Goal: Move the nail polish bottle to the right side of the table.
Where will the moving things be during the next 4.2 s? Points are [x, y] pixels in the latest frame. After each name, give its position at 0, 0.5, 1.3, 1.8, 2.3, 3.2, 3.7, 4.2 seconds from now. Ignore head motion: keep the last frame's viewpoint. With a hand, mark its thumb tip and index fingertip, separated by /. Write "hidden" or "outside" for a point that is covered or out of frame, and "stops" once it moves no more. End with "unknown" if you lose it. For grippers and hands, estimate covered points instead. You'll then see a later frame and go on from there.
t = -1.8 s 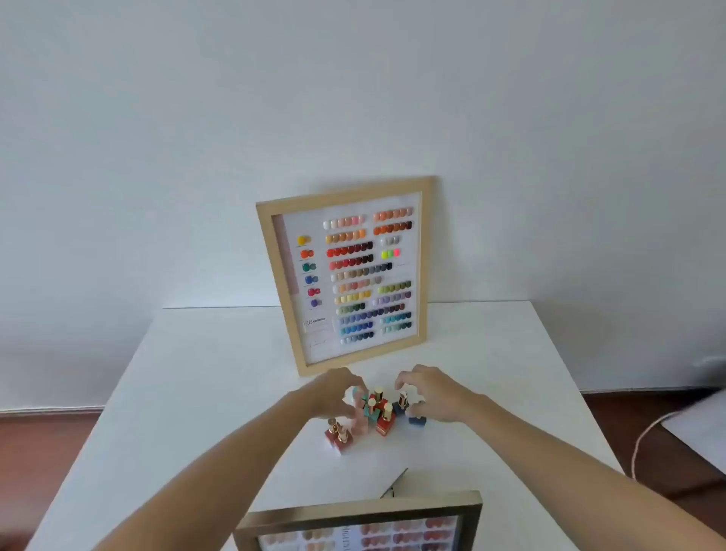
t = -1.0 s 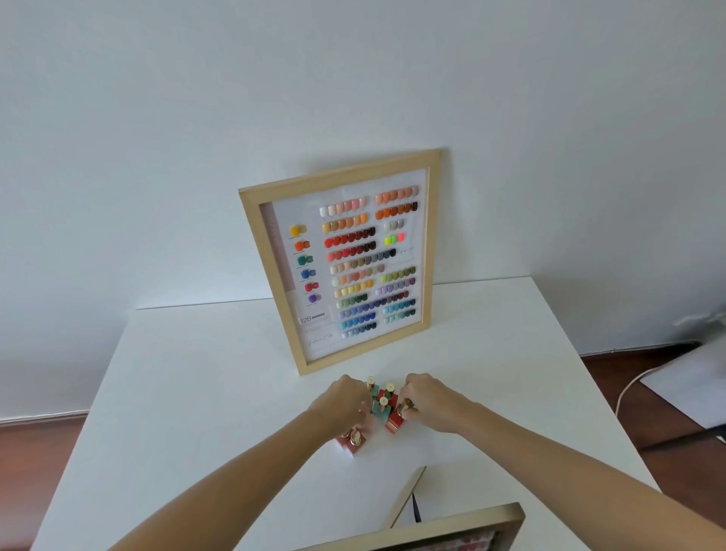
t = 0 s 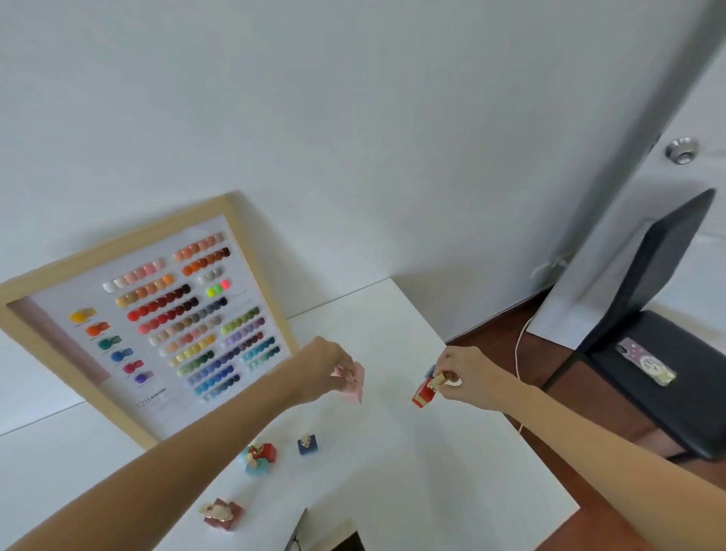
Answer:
pair of pale pink nail polish bottles: [353, 384] [429, 374] [436, 378] [436, 365] stops
pair of dusty rose nail polish bottles: [221, 515] [221, 515] [221, 515] [221, 515] [221, 515] [225, 522] [219, 485] [371, 409]
red nail polish bottle: [425, 393] [457, 388] stops
red nail polish bottle: [267, 452] [267, 452] [267, 452] [267, 452] [267, 452] [270, 437] [273, 427] [438, 404]
dark blue nail polish bottle: [431, 374] [458, 368] stops
teal nail polish bottle: [256, 465] [256, 465] [256, 465] [256, 465] [256, 465] [257, 470] [253, 431] [422, 396]
left hand: [350, 378]/[352, 372] [432, 367]/[430, 364] [440, 371]/[446, 367] [388, 369]/[396, 347] [222, 468]/[228, 444] [215, 517]/[226, 509] [213, 473]/[224, 464] [375, 400]/[379, 396]
right hand: [437, 384]/[431, 380] [474, 380]/[464, 375] [464, 377]/[455, 373] [465, 365]/[451, 361] [335, 422]/[320, 413] [255, 459]/[255, 459] [265, 415]/[255, 412] [440, 383]/[430, 377]

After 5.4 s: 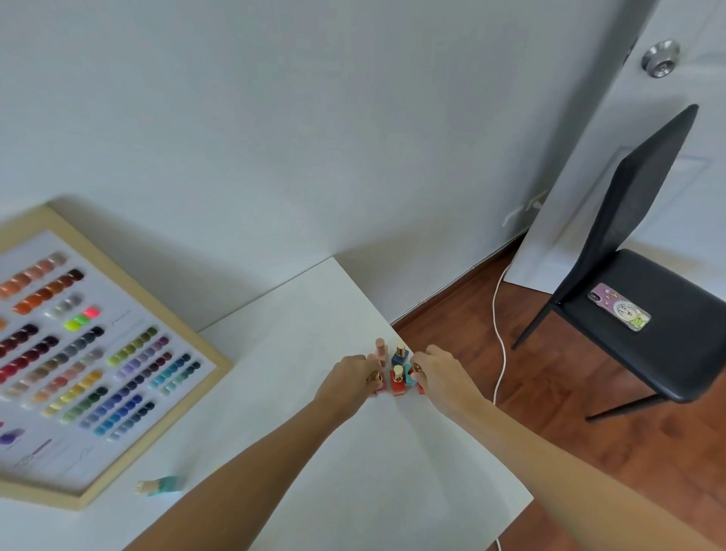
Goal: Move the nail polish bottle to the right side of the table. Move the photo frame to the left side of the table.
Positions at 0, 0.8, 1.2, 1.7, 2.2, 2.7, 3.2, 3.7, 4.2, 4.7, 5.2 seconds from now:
dark blue nail polish bottle: [233, 471] [233, 471] [233, 471] [232, 473] [265, 458] [385, 421] [417, 401] stops
turquoise nail polish bottle: [163, 485] [163, 485] [163, 485] [167, 487] [202, 466] [340, 418] [391, 407] stops
left hand: [380, 375]/[378, 370] [249, 395]/[247, 373] [137, 488]/[142, 460] [139, 499]/[151, 484] [179, 463]/[185, 452] [330, 411]/[331, 402] [391, 398]/[389, 386] [386, 396]/[386, 390] [312, 431]/[314, 407] outside outside
right hand: [414, 374]/[411, 367] [369, 397]/[354, 376] [246, 460]/[224, 444] [228, 468]/[216, 472] [266, 450]/[259, 452] [391, 420]/[386, 422] [426, 396]/[423, 398] [415, 393]/[410, 385] [417, 413]/[412, 396] outside outside

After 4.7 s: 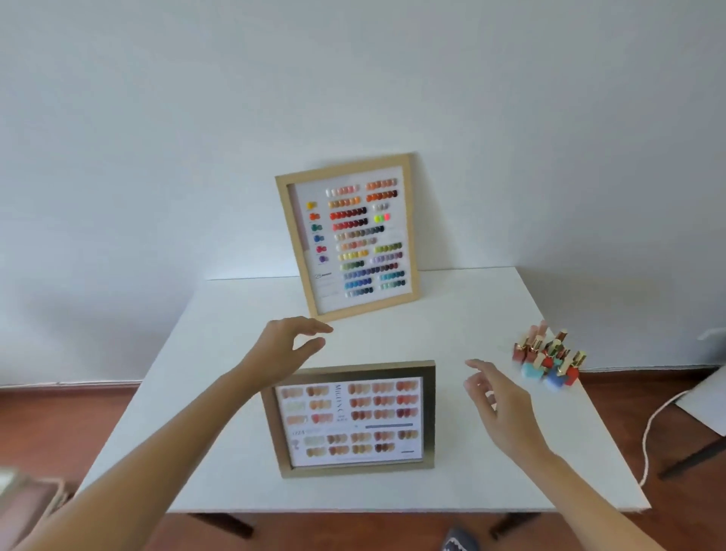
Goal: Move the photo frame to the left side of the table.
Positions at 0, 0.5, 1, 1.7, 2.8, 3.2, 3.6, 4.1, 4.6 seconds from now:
small bronze photo frame with nail swatches: [352, 419] [360, 417] [349, 403] [225, 358] [213, 358] [209, 357] [198, 357] stops
left hand: [322, 340]/[331, 331] [263, 403]/[272, 367] [250, 399]/[261, 360] [112, 362]/[113, 323] [108, 348]/[107, 317] [125, 340]/[101, 307] [153, 309]/[127, 280] [280, 266]/[265, 238] [300, 248]/[290, 222]
right hand: [467, 385]/[464, 364] [419, 404]/[421, 360] [409, 384]/[399, 342] [260, 320]/[238, 286] [233, 318]/[217, 281] [223, 319]/[215, 275] [263, 310]/[257, 263] [381, 283]/[386, 239] [402, 245]/[410, 211]

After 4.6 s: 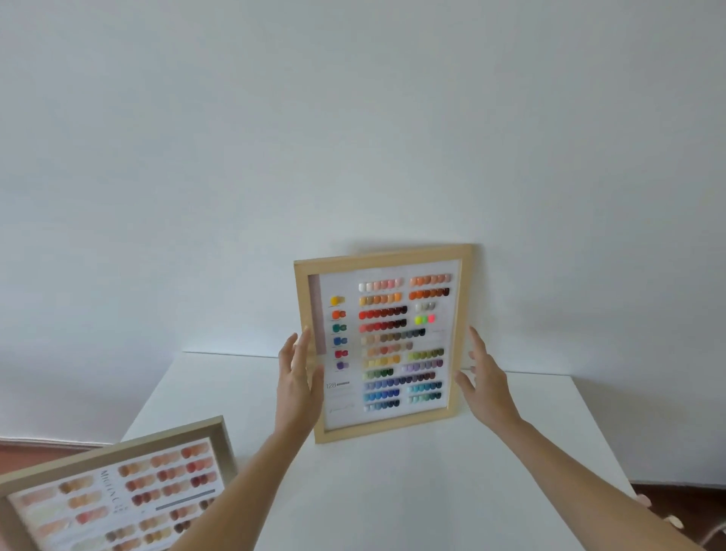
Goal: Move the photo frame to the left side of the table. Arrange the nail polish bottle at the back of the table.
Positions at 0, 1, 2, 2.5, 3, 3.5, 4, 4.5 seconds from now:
pair of dusty rose nail polish bottles: [619, 543] [619, 543] [619, 543] [619, 543] [619, 543] [632, 548] [622, 547] [586, 528]
red nail polish bottle: outside outside outside outside outside outside outside [725, 541]
large wooden frame with colorful nail swatches: [385, 344] [382, 324] [370, 315] stops
left hand: [317, 361]/[307, 326] [305, 332]/[308, 288] [351, 362]/[361, 309] [540, 465]/[556, 418] [618, 527]/[632, 502] outside/[659, 521] [639, 548]/[636, 523] [594, 502]/[596, 508]
right hand: [455, 369]/[470, 324] [449, 348]/[461, 301] [508, 382]/[523, 328] outside outside outside outside outside

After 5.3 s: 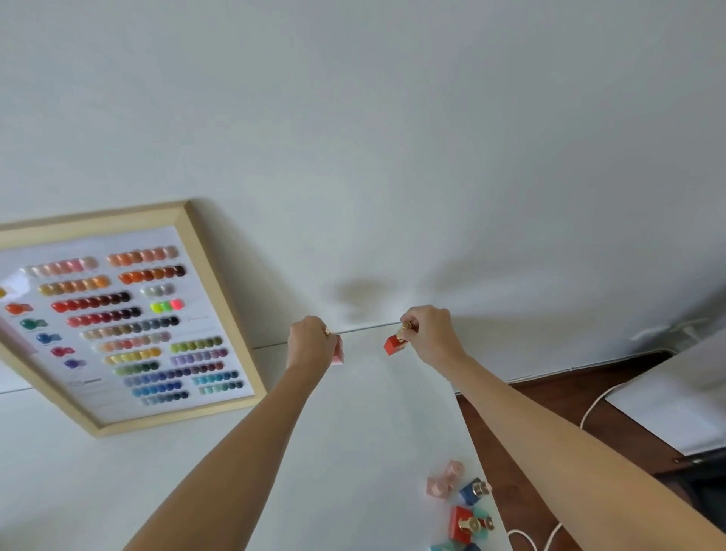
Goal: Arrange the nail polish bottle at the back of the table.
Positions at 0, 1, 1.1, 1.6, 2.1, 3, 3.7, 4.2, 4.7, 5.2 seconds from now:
pair of pale pink nail polish bottles: [445, 481] [445, 481] [445, 481] [445, 481] [445, 481] [439, 491] [441, 502] [371, 445] [317, 361] [322, 347]
red nail polish bottle: [463, 524] [463, 524] [463, 524] [463, 524] [463, 524] [461, 520] [461, 519] [424, 465] [380, 369] [360, 339]
red nail polish bottle: [395, 343] [354, 330] stops
left hand: [322, 348]/[326, 343] [339, 324]/[327, 334] [341, 325]/[327, 330] [372, 390]/[369, 367] [464, 477]/[464, 447] [443, 461]/[460, 459] [446, 483]/[451, 478] [364, 427]/[365, 429] [302, 343]/[309, 348] [310, 325]/[313, 332]
right hand: [410, 332]/[406, 330] [360, 319]/[361, 313] [370, 319]/[369, 310] [449, 390]/[446, 381] [478, 519]/[482, 511] [464, 518]/[462, 499] [463, 519]/[459, 501] [441, 469]/[427, 454] [396, 361]/[381, 357] [377, 329]/[361, 328]

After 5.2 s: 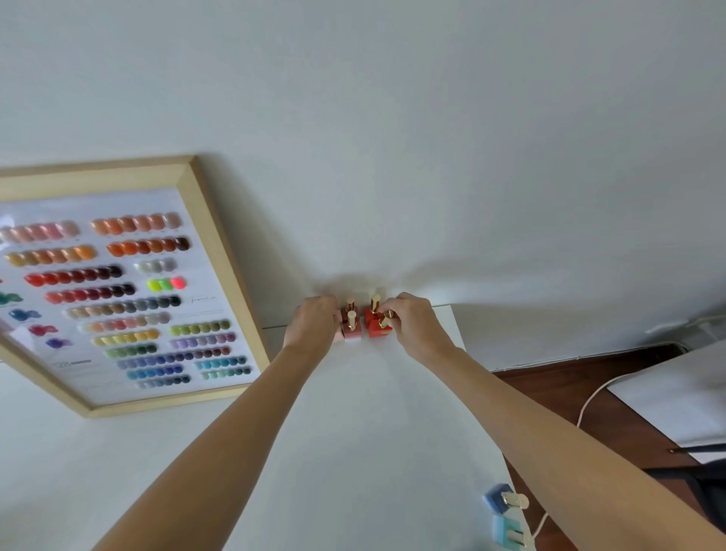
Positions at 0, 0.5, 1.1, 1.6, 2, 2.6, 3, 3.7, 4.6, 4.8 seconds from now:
dark blue nail polish bottle: [500, 498] [500, 498] [500, 498] [500, 498] [500, 498] [500, 498] [500, 498] [503, 503] [475, 456] [462, 398]
dark blue nail polish bottle: outside outside outside outside outside outside outside [516, 532] [484, 477] [470, 416]
teal nail polish bottle: [509, 532] [509, 532] [509, 532] [509, 532] [519, 541] outside outside outside [443, 457] [432, 386]
turquoise nail polish bottle: outside outside outside outside outside outside outside outside [430, 464] [421, 397]
left hand: [327, 309]/[329, 316] [330, 307]/[336, 315] [344, 322]/[345, 302] [454, 549]/[464, 513] outside outside/[511, 543] [507, 534]/[502, 521] outside/[488, 525] [427, 439]/[424, 455] [422, 367]/[414, 372]
right hand: [401, 317]/[384, 314] [394, 310]/[378, 309] [432, 335]/[410, 320] [549, 500]/[539, 497] [527, 550]/[534, 541] [540, 546]/[523, 540] outside [533, 543]/[537, 527] [506, 460]/[503, 462] [492, 395]/[488, 405]

